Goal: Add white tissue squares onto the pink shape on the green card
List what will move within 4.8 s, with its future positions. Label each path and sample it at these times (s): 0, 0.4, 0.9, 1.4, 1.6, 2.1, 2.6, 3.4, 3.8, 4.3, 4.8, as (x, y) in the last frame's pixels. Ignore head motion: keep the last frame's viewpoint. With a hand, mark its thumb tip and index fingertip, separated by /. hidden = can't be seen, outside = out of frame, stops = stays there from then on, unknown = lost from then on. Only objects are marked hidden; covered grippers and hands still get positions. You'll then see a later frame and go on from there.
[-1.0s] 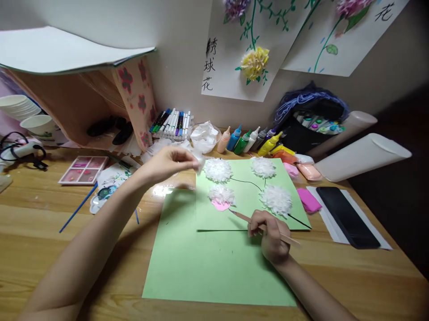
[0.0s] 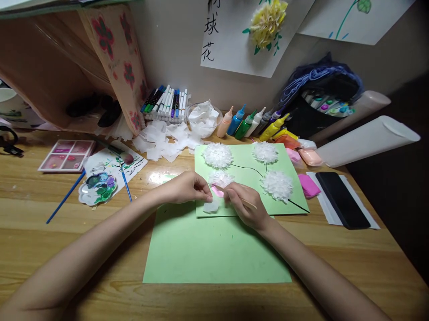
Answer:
wooden sculpting tool: (235, 197) (236, 190) (234, 202) (233, 187) (234, 172) (236, 189) (234, 177) (249, 201) (249, 200) (249, 200) (256, 200)
white tissue square: (212, 204) (217, 189) (217, 186) hidden hidden hidden hidden hidden hidden hidden hidden
white tissue square: hidden hidden hidden hidden hidden hidden hidden hidden (192, 142) (195, 143) (221, 216)
left hand: (212, 201)/(210, 201) (215, 185)/(213, 188) (211, 181)/(212, 184) (209, 174)/(208, 177) (207, 172)/(207, 176) (207, 172)/(206, 176) (207, 172)/(206, 176) (185, 152)/(181, 153) (189, 148)/(193, 148) (188, 142)/(189, 144) (217, 199)/(217, 204)
right hand: (229, 190)/(228, 203) (235, 182)/(228, 194) (227, 195)/(224, 205) (227, 176)/(226, 192) (229, 160)/(227, 178) (230, 178)/(228, 195) (229, 163)/(224, 180) (252, 185)/(246, 205) (254, 183)/(247, 204) (255, 184)/(248, 203) (264, 185)/(251, 202)

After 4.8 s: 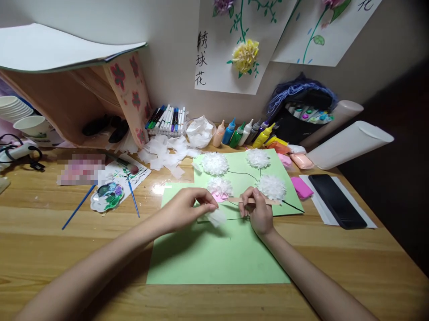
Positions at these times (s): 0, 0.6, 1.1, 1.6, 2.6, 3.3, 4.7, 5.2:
wooden sculpting tool: (249, 202) (240, 208) (236, 207) (226, 190) (254, 206) (255, 208) (248, 215) (244, 213)
white tissue square: (217, 217) (217, 194) (217, 192) hidden hidden hidden hidden hidden
white tissue square: hidden hidden hidden hidden hidden (212, 208) (219, 196) (221, 198)
left hand: (213, 201)/(213, 206) (211, 190)/(213, 191) (204, 179)/(203, 184) (203, 179)/(202, 185) (183, 170)/(180, 170) (216, 203)/(212, 203) (218, 195)/(215, 195) (217, 193)/(214, 194)
right hand: (255, 188)/(245, 204) (235, 201)/(231, 214) (229, 201)/(227, 212) (220, 180)/(223, 196) (248, 193)/(242, 209) (253, 197)/(244, 213) (244, 207)/(237, 220) (239, 204)/(234, 216)

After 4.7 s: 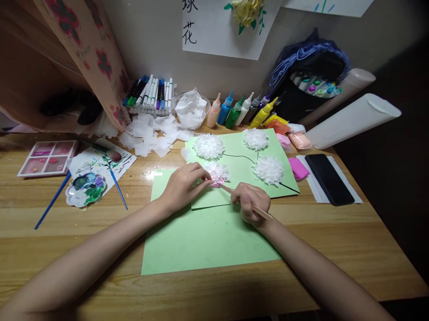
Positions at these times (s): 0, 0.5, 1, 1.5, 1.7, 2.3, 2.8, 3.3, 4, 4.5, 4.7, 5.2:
wooden sculpting tool: (246, 202) (242, 200) (256, 217) (236, 199) (233, 195) (229, 161) (244, 175) (239, 195) (234, 191) (234, 188) (235, 184) (217, 157)
white tissue square: (214, 183) (216, 184) (219, 191) (213, 179) (213, 177) hidden hidden hidden hidden hidden hidden hidden
left hand: (214, 182)/(210, 182) (212, 179)/(209, 180) (217, 186)/(213, 188) (210, 178)/(208, 180) (209, 177)/(207, 178) (197, 169)/(201, 172) (192, 174)/(201, 173) stops
right hand: (243, 193)/(234, 207) (237, 191)/(231, 203) (255, 213)/(242, 217) (230, 191)/(227, 201) (228, 189)/(224, 198) (219, 150)/(220, 170) (237, 161)/(232, 179) (233, 185)/(228, 199) (229, 181)/(225, 195) (228, 179)/(224, 193) (229, 174)/(225, 189) (208, 149)/(214, 168)

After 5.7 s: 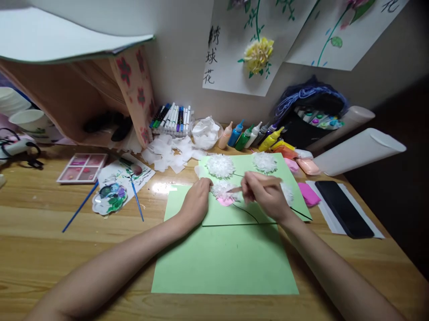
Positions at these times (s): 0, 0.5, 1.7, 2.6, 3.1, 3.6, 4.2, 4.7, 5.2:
wooden sculpting tool: (253, 185) (268, 212) (268, 213) (258, 216) (252, 212) (236, 173) (262, 199) (268, 218) (267, 218)
white tissue square: hidden hidden (225, 200) (226, 195) (229, 197) (229, 197) (232, 203) (236, 206) (235, 203)
left hand: (205, 190)/(212, 190) (173, 164)/(171, 165) (220, 199)/(223, 199) (220, 185)/(222, 186) (209, 180)/(213, 182) (208, 181)/(213, 182) (208, 181)/(212, 181) (229, 196)/(229, 195) (231, 195)/(228, 196)
right hand: (243, 175)/(245, 198) (267, 197)/(259, 215) (270, 199)/(258, 214) (253, 206)/(247, 220) (247, 201)/(242, 215) (226, 167)/(236, 187) (257, 186)/(253, 204) (265, 207)/(259, 224) (264, 208)/(257, 223)

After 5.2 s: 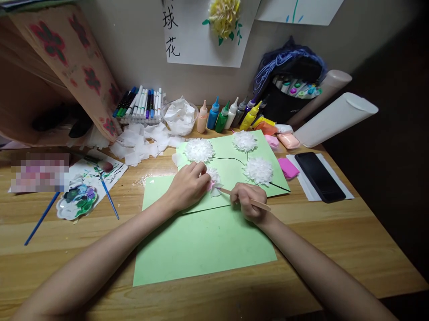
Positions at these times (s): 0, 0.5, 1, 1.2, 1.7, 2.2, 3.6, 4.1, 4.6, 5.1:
wooden sculpting tool: (243, 199) (236, 201) (240, 208) (239, 208) (234, 203) (231, 196) (236, 194) (228, 190) (240, 198) (239, 197)
left hand: (209, 181)/(207, 182) (207, 177)/(209, 176) (209, 182)/(210, 183) (209, 181)/(208, 183) (209, 177)/(209, 178) (211, 177)/(210, 176) (184, 173)/(191, 165) (184, 171)/(192, 165) (165, 152)/(164, 149) (168, 143)/(170, 145)
right hand: (239, 189)/(234, 205) (230, 194)/(228, 206) (232, 201)/(230, 212) (232, 201)/(230, 212) (227, 197)/(225, 206) (224, 188)/(224, 200) (227, 184)/(227, 200) (220, 182)/(222, 195) (237, 189)/(230, 204) (238, 187)/(230, 204)

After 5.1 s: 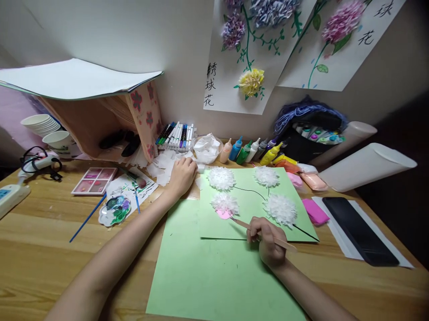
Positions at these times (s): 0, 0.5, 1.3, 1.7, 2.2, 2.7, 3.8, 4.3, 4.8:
wooden sculpting tool: (263, 234) (267, 232) (265, 240) (263, 243) (254, 231) (256, 226) (251, 229) (246, 208) (244, 188)
white tissue square: (198, 166) (216, 227) (232, 216) (231, 218) (231, 216) (231, 209) (229, 206) hidden hidden
left hand: (195, 168)/(196, 170) (217, 220)/(217, 223) (227, 213)/(229, 216) (225, 218)/(226, 222) (227, 221)/(227, 224) (228, 210)/(227, 214) (223, 196)/(221, 199) (209, 186)/(211, 184) (209, 186)/(210, 184)
right hand: (262, 223)/(252, 240) (268, 222)/(255, 236) (260, 229)/(254, 243) (259, 233)/(254, 246) (249, 221)/(245, 234) (254, 220)/(247, 232) (245, 220)/(243, 232) (240, 197)/(240, 213) (236, 179)/(238, 197)

